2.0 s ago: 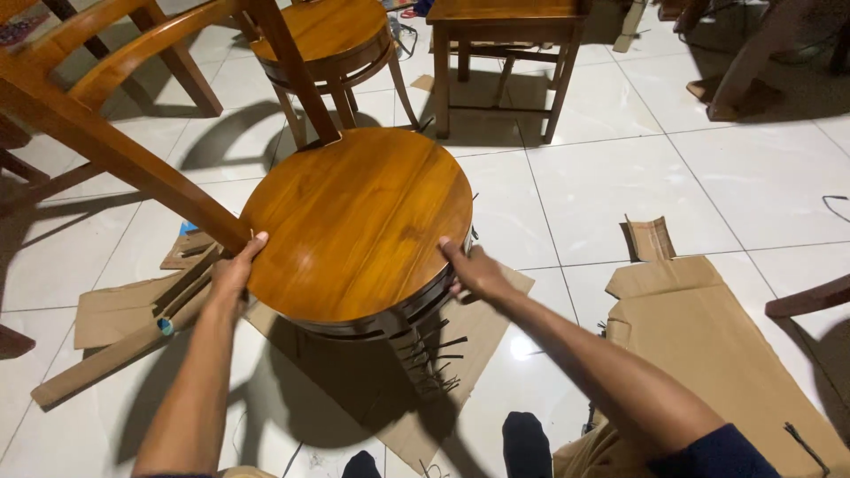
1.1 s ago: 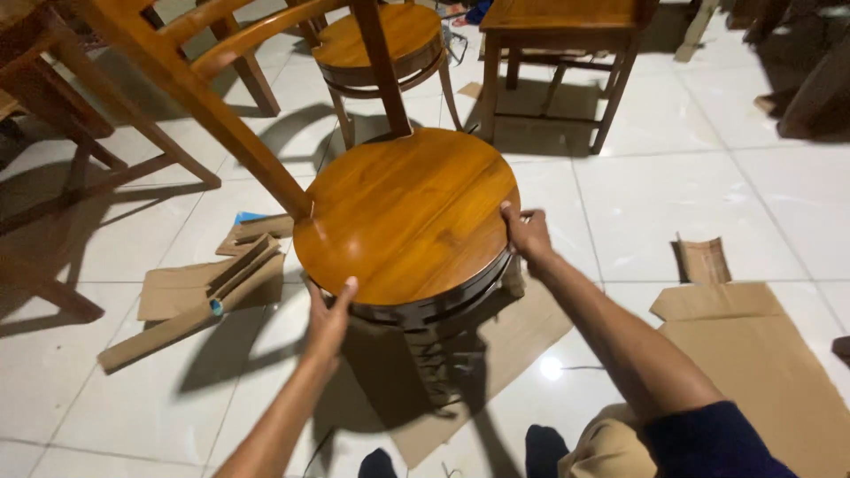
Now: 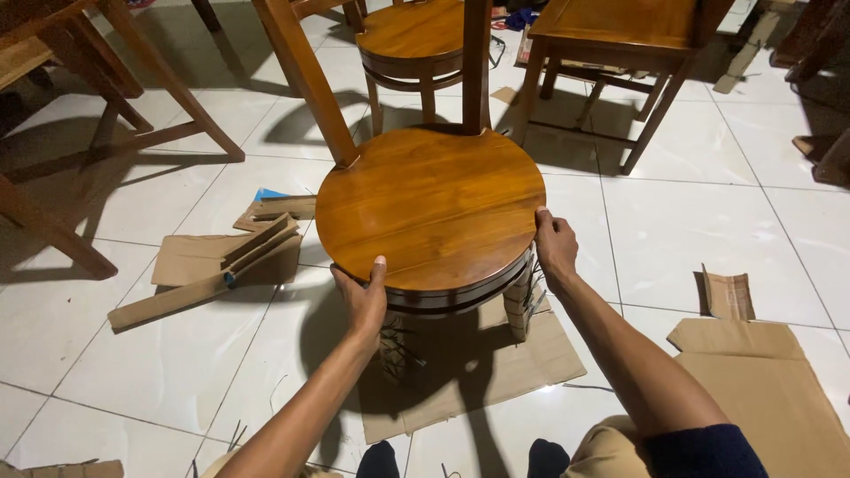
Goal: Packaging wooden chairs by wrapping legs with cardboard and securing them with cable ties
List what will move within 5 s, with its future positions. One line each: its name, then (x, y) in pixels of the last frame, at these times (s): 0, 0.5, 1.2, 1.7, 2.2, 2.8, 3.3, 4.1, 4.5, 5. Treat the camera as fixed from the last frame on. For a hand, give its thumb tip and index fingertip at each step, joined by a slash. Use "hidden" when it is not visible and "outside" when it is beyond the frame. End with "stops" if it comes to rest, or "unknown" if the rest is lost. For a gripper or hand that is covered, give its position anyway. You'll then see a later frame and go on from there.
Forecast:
round-seat wooden chair: (430, 208) (433, 206) (411, 207) (407, 210) (405, 210) (404, 208) (402, 208) (400, 208) (406, 209) (409, 195)
left hand: (382, 254)/(330, 262) (378, 254)/(332, 263) (328, 239)/(299, 231) (317, 237)/(293, 228) (318, 235)/(294, 228) (318, 233)/(296, 226) (317, 237)/(298, 228) (341, 248)/(302, 268) (373, 262)/(323, 278) (355, 243)/(316, 254)
right hand: (538, 207)/(540, 225) (532, 206)/(545, 221) (498, 242)/(518, 256) (486, 258)/(505, 268) (541, 332)/(546, 321) (546, 321)/(550, 311) (547, 322)/(551, 313) (548, 289)/(548, 288) (511, 202)/(515, 231) (496, 214)/(503, 244)

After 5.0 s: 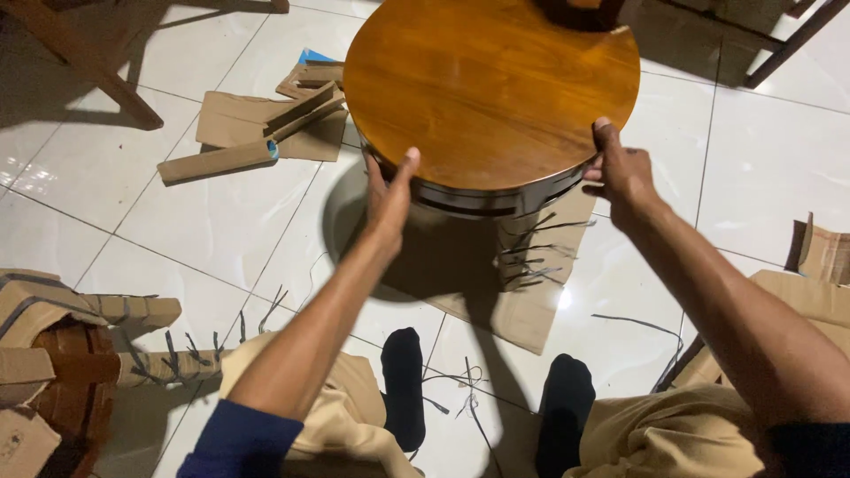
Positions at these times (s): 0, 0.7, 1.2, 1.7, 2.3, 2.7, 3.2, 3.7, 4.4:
round-seat wooden chair: (491, 82) (492, 85) (494, 78) (490, 79) (477, 91) (512, 81) (510, 66) (511, 67) (531, 58)
left hand: (420, 138)/(368, 143) (380, 93)/(355, 88) (452, 177)/(398, 174) (423, 171)/(379, 153) (396, 152)/(350, 140) (407, 127)/(377, 110) (405, 93)/(390, 87) (401, 100)/(393, 105) (429, 128)/(404, 130)
right hand: (596, 124)/(591, 164) (621, 154)/(583, 202) (639, 50)/(646, 38) (624, 71)/(645, 66) (587, 104)/(624, 110) (609, 121)/(656, 129) (611, 139)/(654, 118) (613, 112)/(639, 102) (651, 103)/(685, 91)

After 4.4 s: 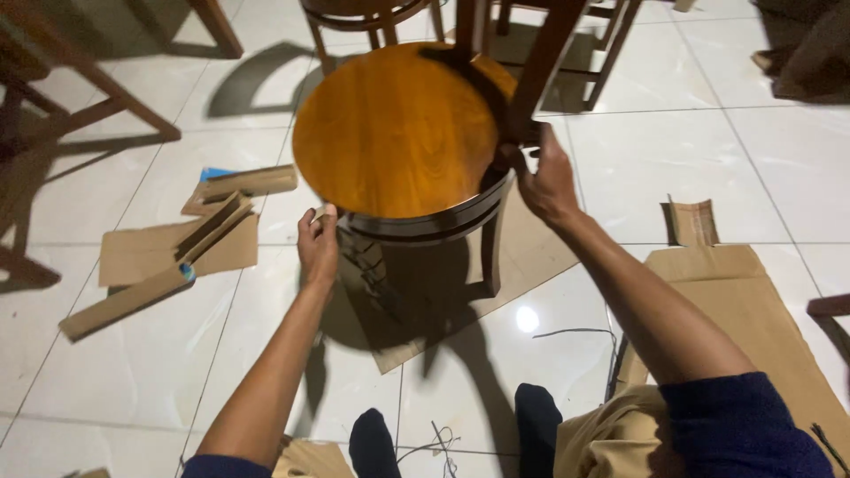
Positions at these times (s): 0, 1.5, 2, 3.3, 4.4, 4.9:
round-seat wooden chair: (404, 130) (405, 149) (405, 149) (358, 157) (377, 151) (398, 146)
flat rectangular cardboard sheet: (445, 259) (448, 278) (451, 291) (450, 266) stops
left hand: (332, 206)/(313, 213) (375, 367)/(368, 369) (362, 383)/(356, 380) (305, 200)/(264, 224) (273, 195)/(266, 215) (308, 195)/(301, 213)
right hand: (501, 146)/(524, 131) (487, 323)/(492, 332) (462, 365)/(458, 367) (479, 255)/(484, 229) (475, 191)/(487, 168) (475, 190)/(499, 172)

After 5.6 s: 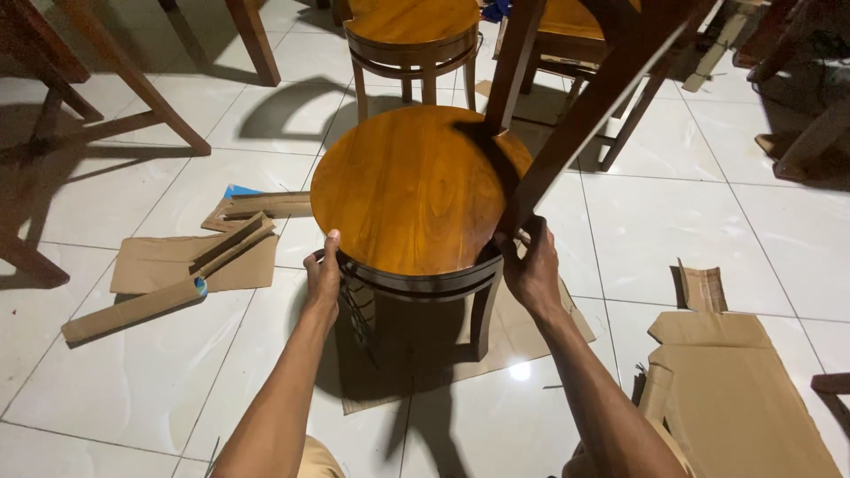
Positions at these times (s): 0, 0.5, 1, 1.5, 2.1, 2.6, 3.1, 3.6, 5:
round-seat wooden chair: (421, 191) (428, 194) (471, 204) (424, 202) (413, 197) (409, 197) (431, 207) (441, 214) (441, 214)
left hand: (335, 233)/(322, 252) (383, 253)/(344, 229) (523, 310)/(502, 263) (488, 305)/(466, 322) (451, 275)/(461, 269) (472, 276)/(455, 260) (480, 285)/(462, 263) (455, 365)/(439, 346) (454, 471)/(446, 451)
right hand: (494, 232)/(513, 221) (513, 266)/(518, 238) (568, 305)/(562, 280) (582, 309)/(575, 287) (581, 309)/(576, 290) (584, 315)/(578, 295) (588, 316)/(586, 297) (583, 355)/(575, 324) (574, 381)/(562, 342)

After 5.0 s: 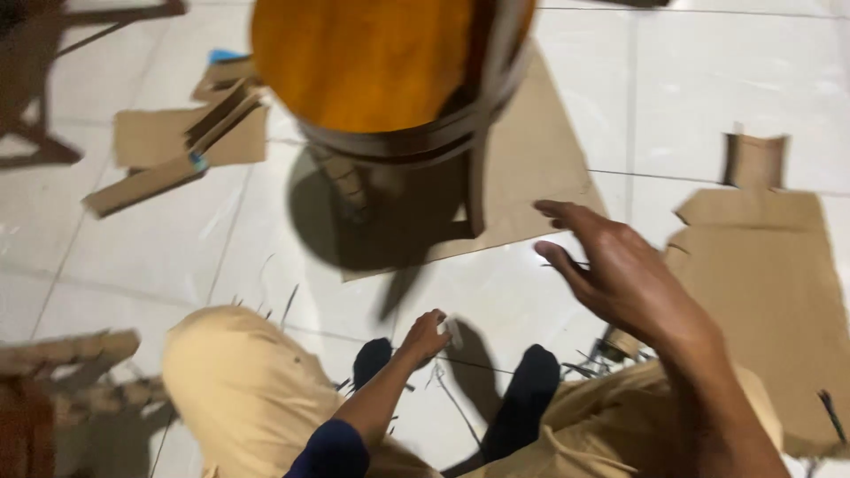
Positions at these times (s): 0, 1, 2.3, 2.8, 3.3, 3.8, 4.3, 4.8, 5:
round-seat wooden chair: (388, 40) (388, 40) (388, 40) (388, 40) (388, 40) (388, 40) (395, 12) (355, 31) (379, 29)
long rolled cardboard sleeve with blue inside: (146, 185) (146, 185) (146, 185) (130, 196) (240, 199) (495, 208) (576, 223) (513, 237) (458, 247)
left hand: (448, 334)/(442, 318) (433, 317)/(422, 303) (190, 197)/(174, 167) (190, 191)/(187, 185) (255, 223)/(258, 199) (458, 158)/(429, 140) (401, 112)/(405, 132) (313, 158)/(318, 174) (390, 251)/(383, 246)
right hand: (545, 255)/(541, 212) (449, 288)/(441, 253) (358, 279)/(381, 295) (352, 302)/(362, 279) (303, 271)/(309, 232) (464, 227)/(482, 179) (544, 237)/(557, 204) (491, 260)/(491, 221) (445, 275)/(443, 230)

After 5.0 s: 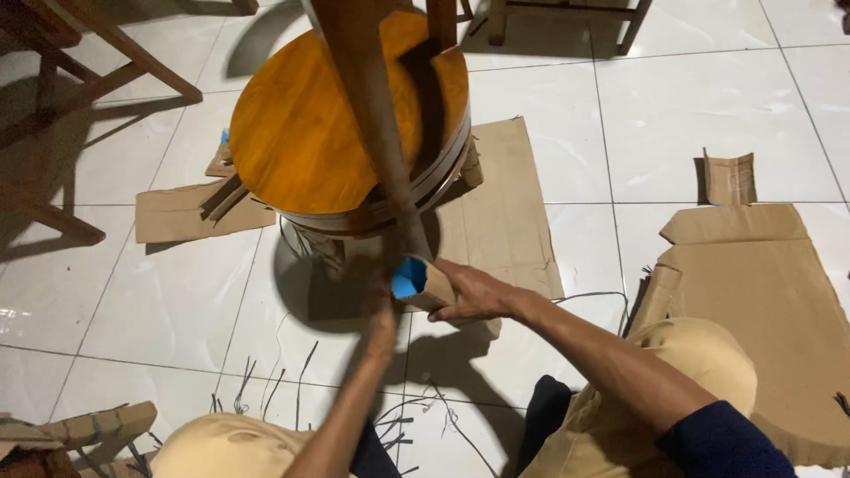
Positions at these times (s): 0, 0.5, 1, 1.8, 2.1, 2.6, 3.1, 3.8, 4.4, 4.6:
long rolled cardboard sleeve with blue inside: (445, 295) (430, 286) (427, 270) (437, 258) (421, 255) (411, 258) (426, 262) (424, 261) (419, 269) (412, 267)
left hand: (389, 300)/(383, 296) (446, 301)/(429, 285) (438, 261)/(419, 271) (427, 258)/(409, 257) (396, 255)/(387, 272) (384, 253)/(381, 267) (403, 245)/(398, 245) (429, 254)/(419, 241) (424, 256)/(422, 247) (414, 299)/(404, 293)
right hand: (436, 322)/(432, 279) (434, 301)/(429, 260) (438, 258)/(443, 246) (451, 246)/(462, 235) (438, 232)/(451, 211) (438, 249)/(435, 230) (427, 255)/(427, 244) (433, 255)/(430, 248) (435, 261)/(439, 240) (429, 258)/(431, 240)

